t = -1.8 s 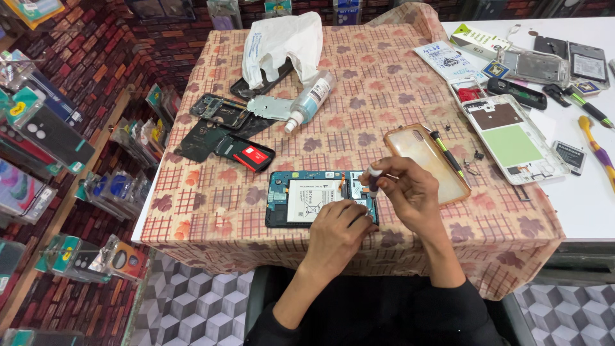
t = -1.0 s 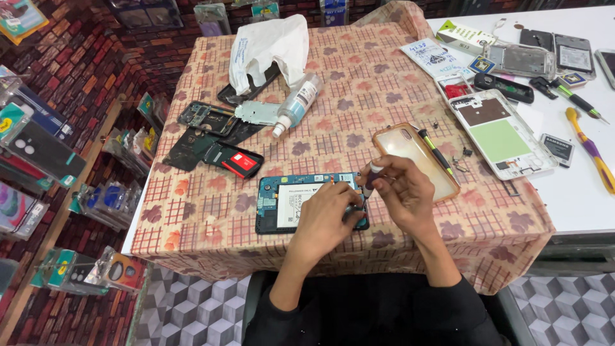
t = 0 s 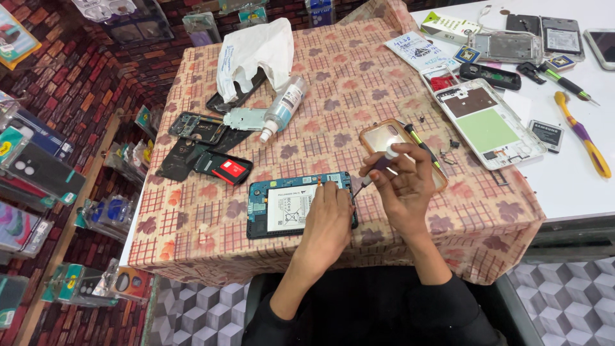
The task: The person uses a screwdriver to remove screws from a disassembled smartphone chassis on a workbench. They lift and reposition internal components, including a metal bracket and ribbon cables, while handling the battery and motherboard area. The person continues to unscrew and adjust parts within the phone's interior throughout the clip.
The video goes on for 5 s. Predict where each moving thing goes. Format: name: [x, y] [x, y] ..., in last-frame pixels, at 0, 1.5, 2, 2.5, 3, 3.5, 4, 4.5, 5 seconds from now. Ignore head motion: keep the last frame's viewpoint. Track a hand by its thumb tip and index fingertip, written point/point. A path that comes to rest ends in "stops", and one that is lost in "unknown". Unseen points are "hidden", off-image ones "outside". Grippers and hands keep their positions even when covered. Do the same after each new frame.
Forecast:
purple-handled precision screwdriver: [376, 170] [359, 182] [359, 182] [361, 184] [350, 188] [346, 185] [345, 189] [384, 166] [379, 170]
right hand: [373, 171]/[395, 146] [357, 187]/[369, 163] [357, 189]/[369, 166] [356, 190]/[364, 173] [350, 187]/[351, 167] [342, 198]/[348, 169] [348, 192]/[347, 169] [394, 159]/[407, 134] [384, 164]/[395, 139]

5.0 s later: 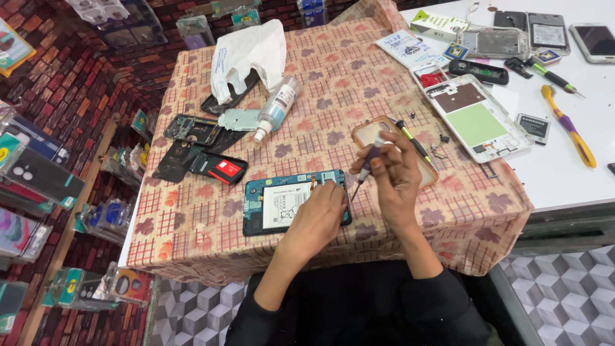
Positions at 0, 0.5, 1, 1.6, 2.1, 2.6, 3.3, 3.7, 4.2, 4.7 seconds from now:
purple-handled precision screwdriver: [368, 165] [347, 176] [347, 177] [345, 182] [343, 181] [331, 182] [339, 183] [331, 185] [398, 177] [401, 182]
right hand: [373, 159]/[383, 135] [348, 176]/[355, 152] [348, 176]/[355, 154] [352, 177]/[351, 166] [344, 179]/[346, 162] [336, 180]/[330, 163] [335, 167]/[332, 156] [326, 181]/[325, 163] [415, 166]/[436, 146] [419, 165]/[428, 145]

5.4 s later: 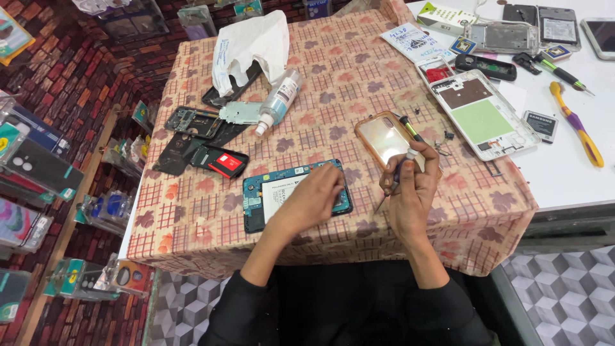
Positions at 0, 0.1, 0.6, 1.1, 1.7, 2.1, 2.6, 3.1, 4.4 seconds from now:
purple-handled precision screwdriver: [397, 175] [404, 173] [338, 191] [337, 203] [349, 155] [349, 158] [347, 161] [346, 162] [341, 166]
left hand: [340, 190]/[338, 185] [336, 186]/[332, 182] [330, 197]/[329, 192] stops
right hand: [408, 162]/[415, 145] [402, 163]/[419, 144] [348, 200]/[340, 186] [354, 196]/[349, 189] [362, 167]/[331, 132] [349, 166]/[344, 132] [345, 172]/[355, 138] [344, 173]/[353, 139] [340, 178]/[347, 145]

